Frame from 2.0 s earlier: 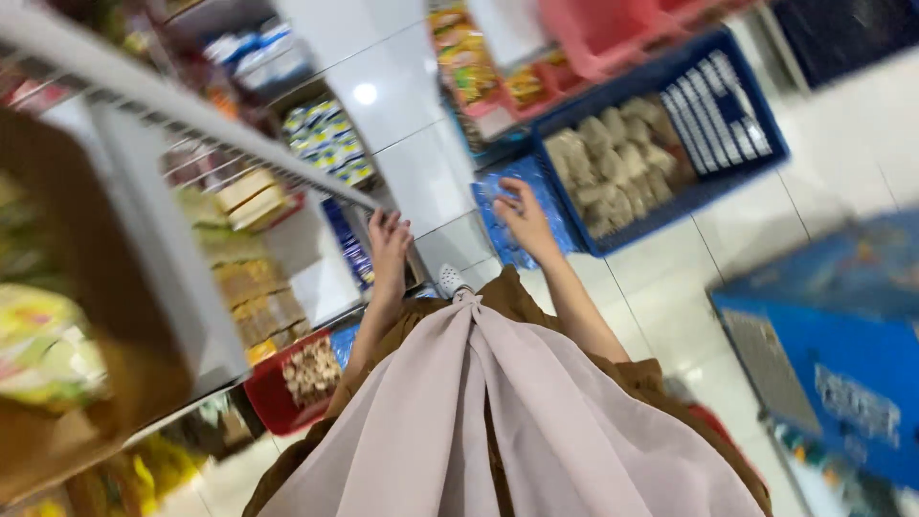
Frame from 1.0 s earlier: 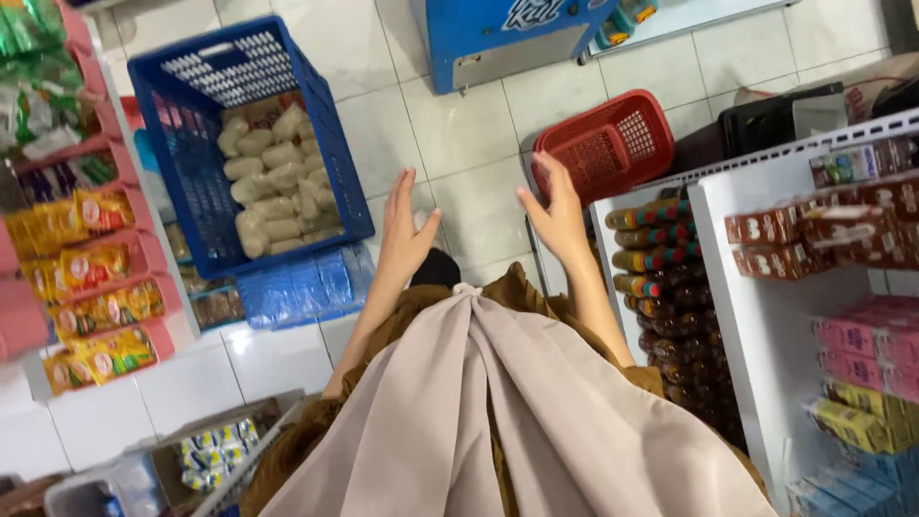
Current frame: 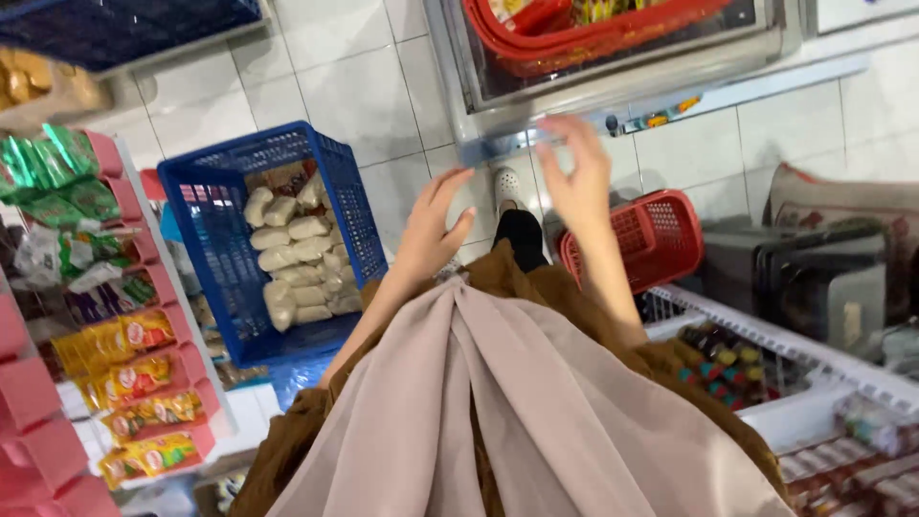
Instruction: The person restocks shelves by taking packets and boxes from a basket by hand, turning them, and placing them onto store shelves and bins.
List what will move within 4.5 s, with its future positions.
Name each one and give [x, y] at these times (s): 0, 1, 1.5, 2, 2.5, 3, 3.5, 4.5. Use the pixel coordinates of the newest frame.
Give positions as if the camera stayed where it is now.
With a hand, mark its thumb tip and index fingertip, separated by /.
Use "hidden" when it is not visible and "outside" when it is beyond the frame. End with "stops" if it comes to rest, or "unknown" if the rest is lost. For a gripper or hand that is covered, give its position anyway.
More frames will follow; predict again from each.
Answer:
yellow, white and red box: hidden outside [431, 126] [440, 386] [486, 503] outside outside outside
left hand: [471, 211]/[468, 170] outside [416, 146]/[398, 128] [439, 394]/[433, 370] outside/[477, 500] outside outside outside
right hand: [541, 149]/[542, 122] outside [438, 103]/[416, 76] [497, 446]/[433, 458] outside outside outside outside

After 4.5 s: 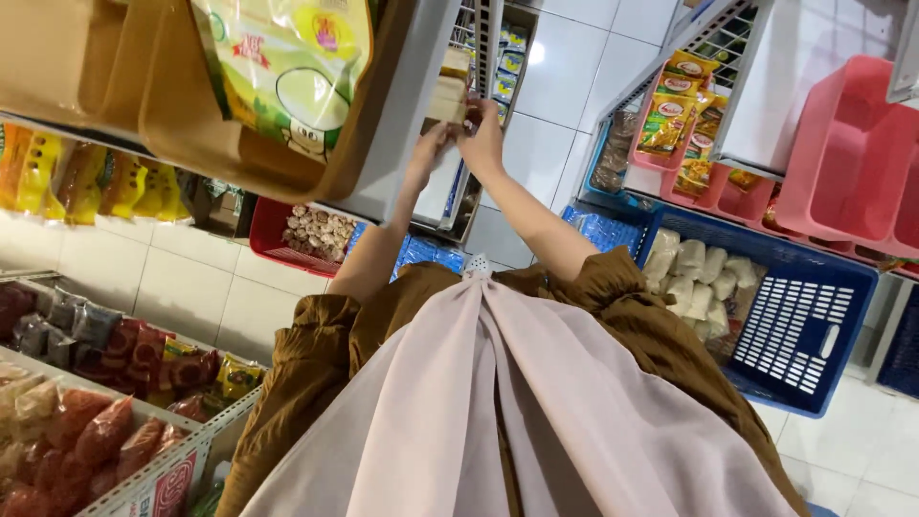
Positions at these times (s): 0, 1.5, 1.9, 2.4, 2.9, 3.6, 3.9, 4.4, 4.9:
left hand: [451, 125]/[447, 118] [516, 230]/[517, 190] [638, 414]/[673, 389] outside outside outside outside outside outside
right hand: [454, 124]/[471, 104] [559, 237]/[580, 211] [681, 475]/[725, 482] outside outside outside outside outside outside

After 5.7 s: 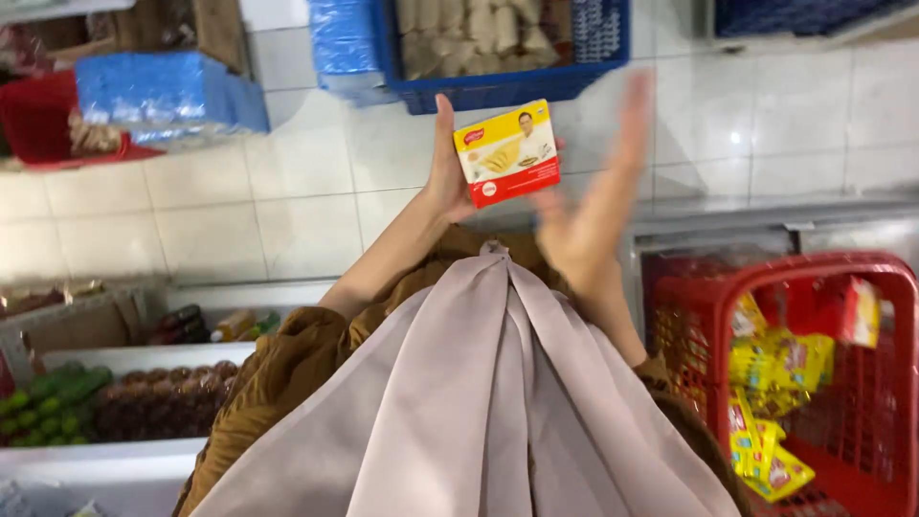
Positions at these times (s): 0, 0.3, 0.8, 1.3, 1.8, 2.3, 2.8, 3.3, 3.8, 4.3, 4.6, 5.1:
yellow, white and red box: [507, 154] [359, 177] [164, 176] [79, 12] outside outside outside outside outside hidden hidden hidden
left hand: [432, 98]/[540, 115] [330, 144]/[392, 132] [152, 165]/[194, 124] [2, 15]/outside outside outside outside outside outside [225, 140]/[255, 133] [310, 204]/[340, 202] [552, 247]/[578, 251]
right hand: [528, 195]/[616, 112] [330, 200]/[301, 129] [127, 204]/[46, 147] outside outside outside outside outside outside [286, 223]/[315, 234] [342, 276]/[366, 290] [555, 300]/[575, 309]

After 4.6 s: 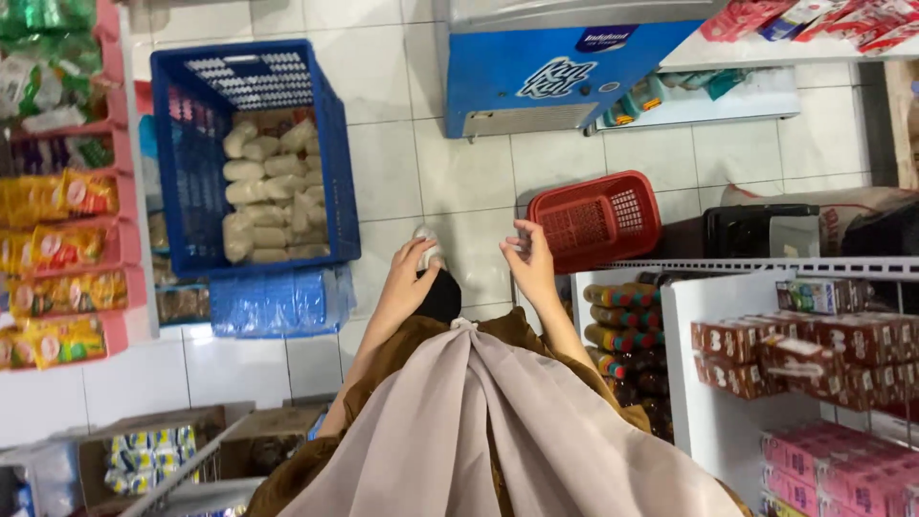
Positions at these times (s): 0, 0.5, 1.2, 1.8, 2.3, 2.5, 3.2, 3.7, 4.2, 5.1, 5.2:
yellow, white and red box: hidden hidden outside outside outside outside [409, 277] [415, 399] outside outside outside
left hand: [436, 264]/[434, 241] [469, 29]/[472, 5] outside outside outside outside [400, 304]/[372, 276] [433, 424]/[408, 406] outside outside outside
right hand: [503, 246]/[516, 223] [521, 26]/[529, 6] outside outside outside outside [446, 281]/[395, 307] [404, 403]/[380, 425] outside outside outside

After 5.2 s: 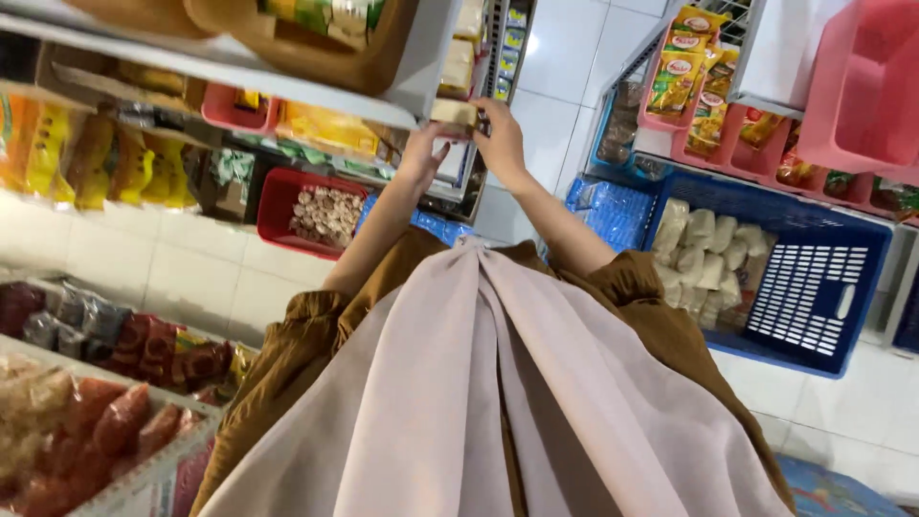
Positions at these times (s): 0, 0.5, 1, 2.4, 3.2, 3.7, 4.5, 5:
left hand: [443, 131]/[447, 124] [447, 129]/[439, 125] [464, 132]/[466, 121] outside outside outside outside outside
right hand: [477, 132]/[475, 102] [463, 146]/[479, 105] [608, 287]/[628, 272] outside outside outside outside outside

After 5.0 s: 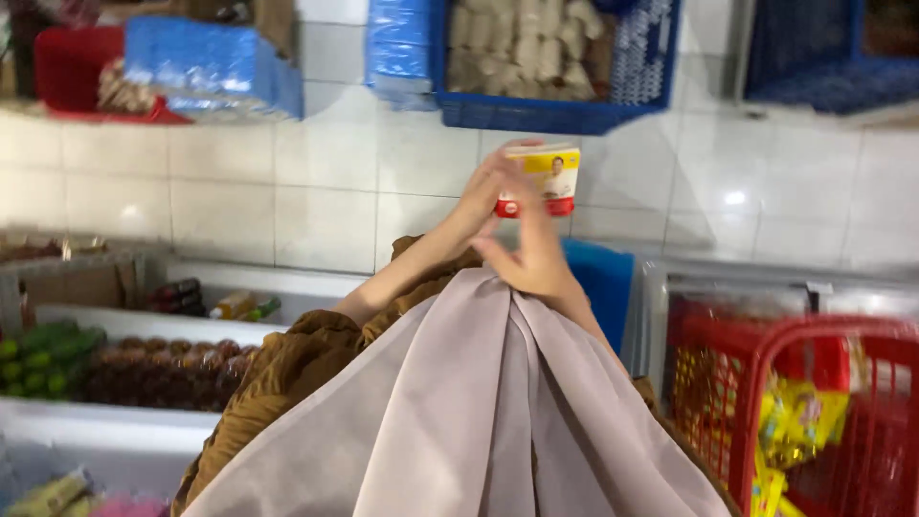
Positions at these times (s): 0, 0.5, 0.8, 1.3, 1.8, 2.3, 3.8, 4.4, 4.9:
yellow, white and red box: [540, 181] [308, 134] [157, 10] outside outside outside outside hidden hidden
left hand: [508, 160]/[527, 139] [331, 141]/[343, 119] [237, 57]/[252, 39] outside outside outside outside [466, 201]/[486, 199] [682, 250]/[704, 255]
right hand: [480, 226]/[499, 167] [364, 106]/[365, 57] [249, 83]/[210, 37] outside outside outside [349, 91]/[380, 79] [461, 280]/[487, 284] [698, 313]/[731, 319]

